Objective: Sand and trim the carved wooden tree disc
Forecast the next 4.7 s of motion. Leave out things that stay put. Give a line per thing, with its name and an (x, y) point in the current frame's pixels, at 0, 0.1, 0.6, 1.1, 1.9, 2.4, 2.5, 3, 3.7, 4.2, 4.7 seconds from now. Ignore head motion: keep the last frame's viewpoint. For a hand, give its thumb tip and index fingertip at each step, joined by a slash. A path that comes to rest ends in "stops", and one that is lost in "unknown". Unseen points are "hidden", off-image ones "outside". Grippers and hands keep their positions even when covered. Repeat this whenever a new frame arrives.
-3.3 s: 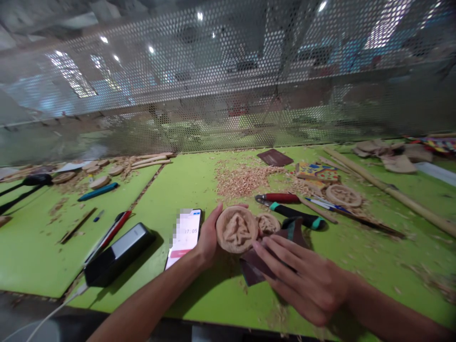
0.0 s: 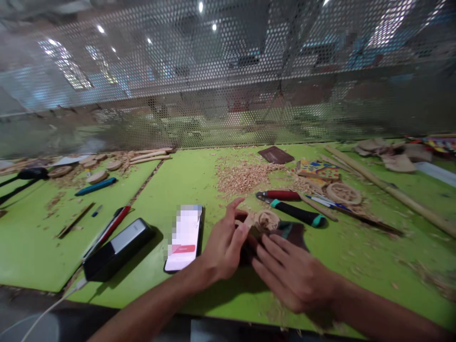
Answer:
carved wooden tree disc: (247, 226) (245, 220) (242, 225) (240, 226) (244, 225) (236, 227) (233, 224) (239, 227) (241, 222) (240, 226) (234, 220)
large dark sandpaper sheet: (285, 235) (286, 231) (288, 233) (286, 230) (290, 235) (295, 229) (300, 225) (304, 228) (254, 227) (254, 230) hidden
left hand: (243, 217)/(246, 198) (240, 216)/(245, 198) (235, 214)/(241, 196) (234, 214)/(241, 196) (237, 217)/(244, 198) (227, 208)/(236, 195) (224, 202)/(234, 193) (234, 212)/(242, 199) (239, 213)/(245, 200) (234, 214)/(240, 198) (222, 203)/(238, 193)
right hand: (269, 271)/(253, 255) (268, 272)/(251, 255) (269, 266)/(255, 251) (267, 269)/(254, 256) (266, 273)/(255, 260) (272, 261)/(258, 245) (276, 257)/(259, 239) (267, 253)/(258, 242) (273, 241)/(261, 228) (273, 243)/(261, 232) unknown

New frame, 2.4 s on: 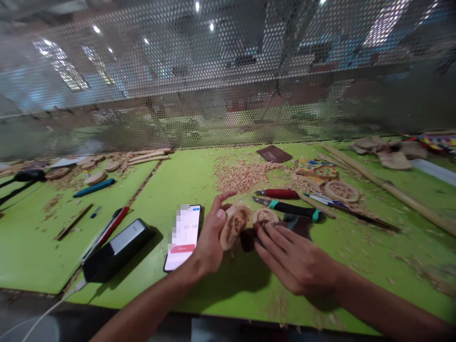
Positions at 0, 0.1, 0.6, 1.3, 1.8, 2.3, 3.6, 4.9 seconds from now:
carved wooden tree disc: (234, 226) (231, 223) (237, 226) (239, 222) (238, 225) (232, 219) (243, 229) (250, 216)
large dark sandpaper sheet: (292, 227) (296, 223) (301, 225) (254, 226) (254, 228) hidden (365, 215) (365, 215)
black and teal utility knife: (289, 209) (289, 209) (289, 209) (289, 209) (289, 209) (289, 209) (281, 209) (284, 228)
left hand: (224, 207)/(234, 195) (222, 201)/(232, 192) (232, 211)/(239, 198) (236, 212)/(243, 199) (232, 213)/(238, 198) (220, 202)/(236, 193) (228, 208)/(255, 209) (261, 241)/(253, 212)
right hand: (270, 259)/(256, 244) (274, 255)/(257, 238) (265, 251)/(256, 241) (271, 239)/(258, 226) (271, 241)/(259, 231) unknown

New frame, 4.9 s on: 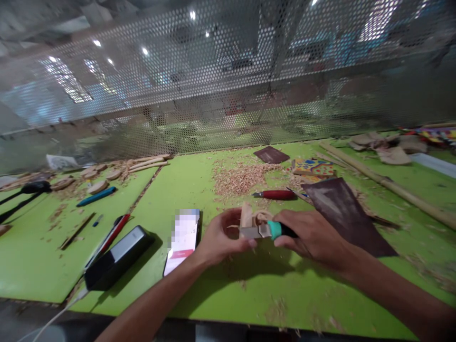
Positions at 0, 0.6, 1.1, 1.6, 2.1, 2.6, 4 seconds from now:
black and teal utility knife: (279, 230) (283, 211) (277, 228) (279, 228) (281, 229) (305, 193) (281, 233)
left hand: (257, 244)/(250, 215) (260, 251)/(254, 216) (258, 249)/(253, 215) (260, 258)/(253, 216) (254, 245)/(244, 206) (262, 251)/(246, 209) (261, 253)/(248, 209)
right hand: (272, 244)/(269, 224) (281, 216)/(289, 209) (270, 245)/(275, 229) unknown

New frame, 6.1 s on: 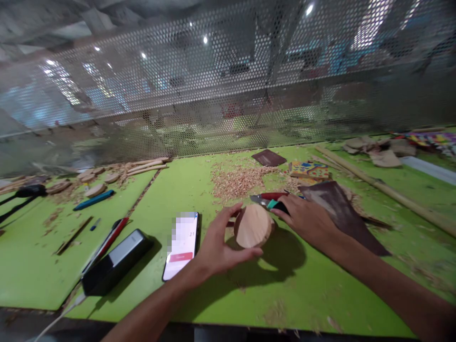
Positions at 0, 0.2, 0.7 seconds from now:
carved wooden tree disc: (253, 227) (248, 225) (254, 216)
left hand: (259, 248)/(245, 207) (244, 222)/(250, 226) (238, 210)/(238, 212)

